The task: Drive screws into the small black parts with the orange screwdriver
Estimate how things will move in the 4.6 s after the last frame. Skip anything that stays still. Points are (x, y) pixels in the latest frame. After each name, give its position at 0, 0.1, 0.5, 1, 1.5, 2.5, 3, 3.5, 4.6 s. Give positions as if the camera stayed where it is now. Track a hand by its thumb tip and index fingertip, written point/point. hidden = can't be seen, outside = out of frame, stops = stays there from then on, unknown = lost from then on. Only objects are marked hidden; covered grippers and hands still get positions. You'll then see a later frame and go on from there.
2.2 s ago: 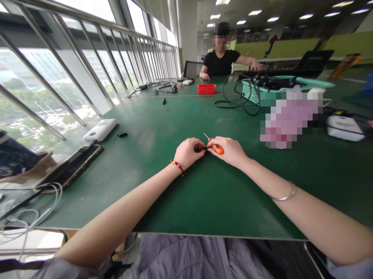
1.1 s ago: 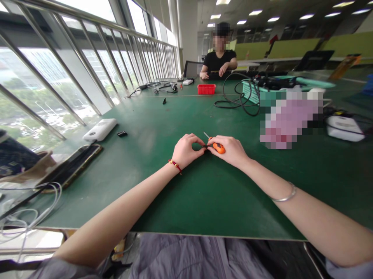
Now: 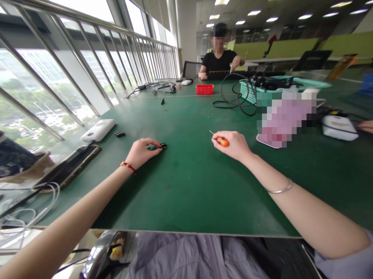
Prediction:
orange and black screwdriver: (220, 139) (220, 140) (219, 142) (218, 142) (217, 142) (233, 125) (225, 139) (224, 138) (224, 142)
small black plastic part: (162, 146) (152, 146) (144, 147) (144, 147) (144, 146) (205, 151) stops
left hand: (162, 150)/(162, 149) (152, 149)/(151, 149) (145, 146)/(141, 145) (146, 148)/(143, 147) (146, 148)/(143, 147) (204, 155)/(207, 152) stops
right hand: (215, 142)/(214, 143) (215, 142)/(213, 143) (213, 144)/(212, 145) (213, 144)/(212, 145) (213, 144)/(211, 145) (224, 127)/(229, 124) (215, 137)/(223, 141) (215, 137)/(222, 141) (212, 140)/(221, 119)

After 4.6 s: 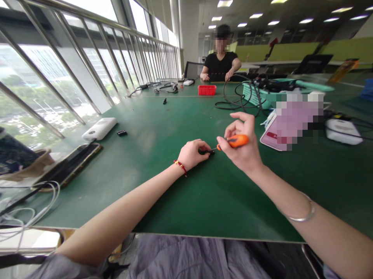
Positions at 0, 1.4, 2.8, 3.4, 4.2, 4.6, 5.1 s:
orange and black screwdriver: (231, 143) (230, 141) (229, 148) (226, 142) (226, 147) stops
small black plastic part: (208, 152) (208, 152) (204, 150) (203, 150) (201, 149) stops
left hand: (208, 155)/(210, 153) (208, 155)/(210, 153) (206, 153)/(207, 151) (205, 152)/(206, 152) (202, 150)/(203, 151) stops
right hand: (218, 140)/(228, 120) (221, 140)/(226, 120) (216, 144)/(219, 136) (217, 144)/(221, 127) (213, 145)/(217, 134) (213, 145)/(224, 121) (211, 146)/(221, 124)

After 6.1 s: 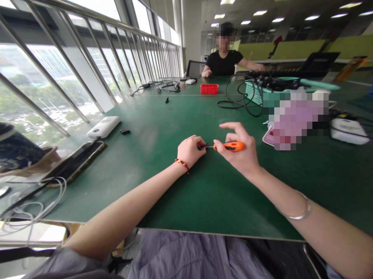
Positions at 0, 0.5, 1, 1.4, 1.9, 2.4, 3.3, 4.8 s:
orange and black screwdriver: (228, 146) (229, 146) (228, 147) (226, 144) (234, 141) (234, 140) (232, 137) (235, 130)
right hand: (216, 142)/(220, 129) (216, 142)/(221, 128) (215, 143)/(220, 131) (216, 144)/(224, 121) (229, 135)/(228, 145) (228, 136)/(228, 144) (222, 136)/(237, 115) (224, 134)/(244, 112)

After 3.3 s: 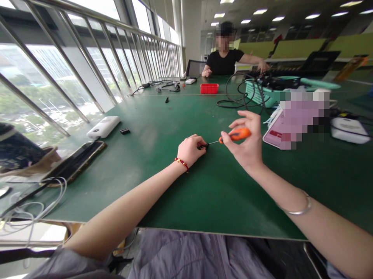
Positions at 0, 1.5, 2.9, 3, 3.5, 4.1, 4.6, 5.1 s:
orange and black screwdriver: (232, 136) (235, 130) (234, 137) (236, 135) (217, 145) (216, 145) (215, 145) (225, 136)
right hand: (222, 135)/(237, 115) (223, 134)/(244, 111) (227, 132)/(227, 140) (229, 130)/(229, 138) (211, 151)/(211, 146) (212, 150)/(211, 147) (211, 149)/(209, 146) (218, 139)/(216, 139)

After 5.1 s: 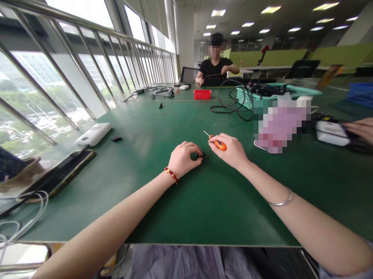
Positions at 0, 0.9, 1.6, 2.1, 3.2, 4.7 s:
orange and black screwdriver: (217, 143) (214, 147) (213, 148) (213, 147) (211, 151) (228, 141)
small black plastic part: (203, 157) (135, 150) (135, 151) (145, 151) (204, 155) (203, 156)
left hand: (201, 158)/(201, 158) (134, 151)/(131, 149) (135, 151)/(131, 151) (145, 151)/(143, 150) (203, 158)/(205, 156) (202, 159)/(204, 157)
right hand: (210, 145)/(209, 145) (210, 149)/(207, 150) (209, 151)/(206, 152) (208, 150)/(206, 148) (209, 156)/(207, 156) (223, 133)/(227, 143)

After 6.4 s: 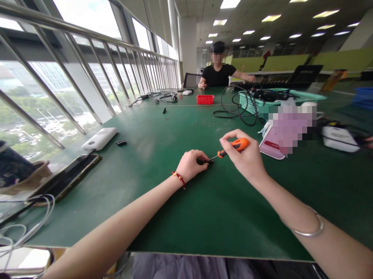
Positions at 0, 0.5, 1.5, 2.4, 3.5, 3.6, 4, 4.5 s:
orange and black screwdriver: (232, 149) (231, 152) (232, 156) (220, 148) (227, 152) (223, 144) (229, 158) (229, 158)
right hand: (222, 141)/(225, 144) (219, 148)/(220, 144) (218, 151)/(221, 143) (216, 153)/(227, 131) (218, 153)/(219, 136) (217, 153)/(224, 129) (215, 154)/(217, 147) (215, 154)/(218, 142)

